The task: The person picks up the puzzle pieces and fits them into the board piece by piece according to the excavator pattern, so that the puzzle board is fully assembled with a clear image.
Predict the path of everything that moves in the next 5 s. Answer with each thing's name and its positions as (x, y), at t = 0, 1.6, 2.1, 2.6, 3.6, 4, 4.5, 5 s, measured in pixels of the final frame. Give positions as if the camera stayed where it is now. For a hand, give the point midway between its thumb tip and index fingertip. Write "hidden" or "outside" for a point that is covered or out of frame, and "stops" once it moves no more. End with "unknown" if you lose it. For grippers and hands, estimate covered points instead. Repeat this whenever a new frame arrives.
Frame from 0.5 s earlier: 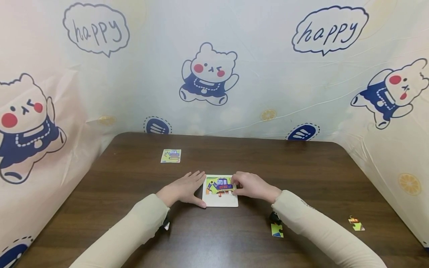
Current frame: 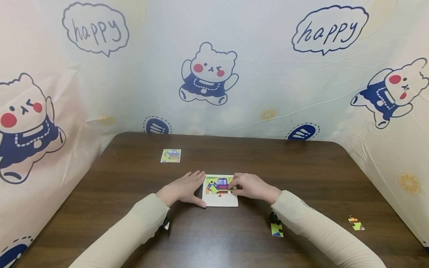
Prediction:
green and blue corner puzzle piece: (277, 231) (277, 229) (277, 229) (260, 214) (215, 197) (211, 199) stops
right hand: (224, 192) (274, 233) (275, 231) (259, 216) (213, 199) (210, 200) stops

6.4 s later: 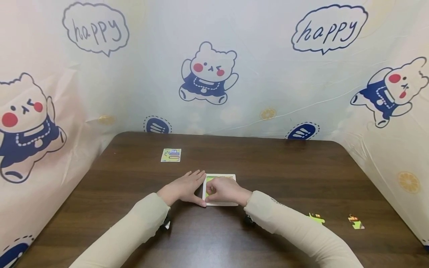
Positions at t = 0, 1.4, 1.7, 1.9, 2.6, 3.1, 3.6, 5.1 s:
lime green edge puzzle piece: (316, 219) (316, 219) (316, 219) (315, 219) (314, 218) (292, 204) (259, 192) (220, 196)
right hand: (203, 199) (283, 199) (303, 212) (310, 218) (311, 220) (290, 207) (256, 194) (218, 199)

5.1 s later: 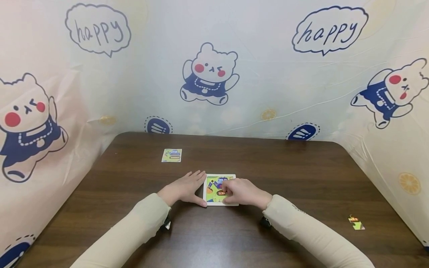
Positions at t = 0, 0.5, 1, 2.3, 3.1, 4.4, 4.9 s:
green and orange corner puzzle piece: (357, 223) (357, 223) (357, 223) (357, 223) (356, 222) (342, 210) (299, 186)
right hand: (218, 199) (215, 200) (215, 200) (316, 195) (351, 224) (336, 211) (292, 190)

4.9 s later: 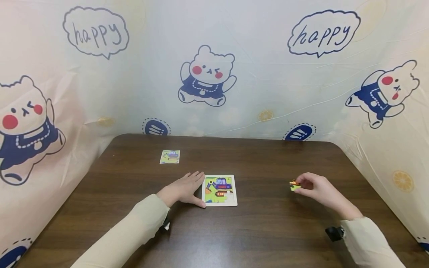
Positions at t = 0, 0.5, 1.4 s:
green and orange corner puzzle piece: (296, 185) (254, 185) hidden
right hand: (290, 189) (249, 189) unknown

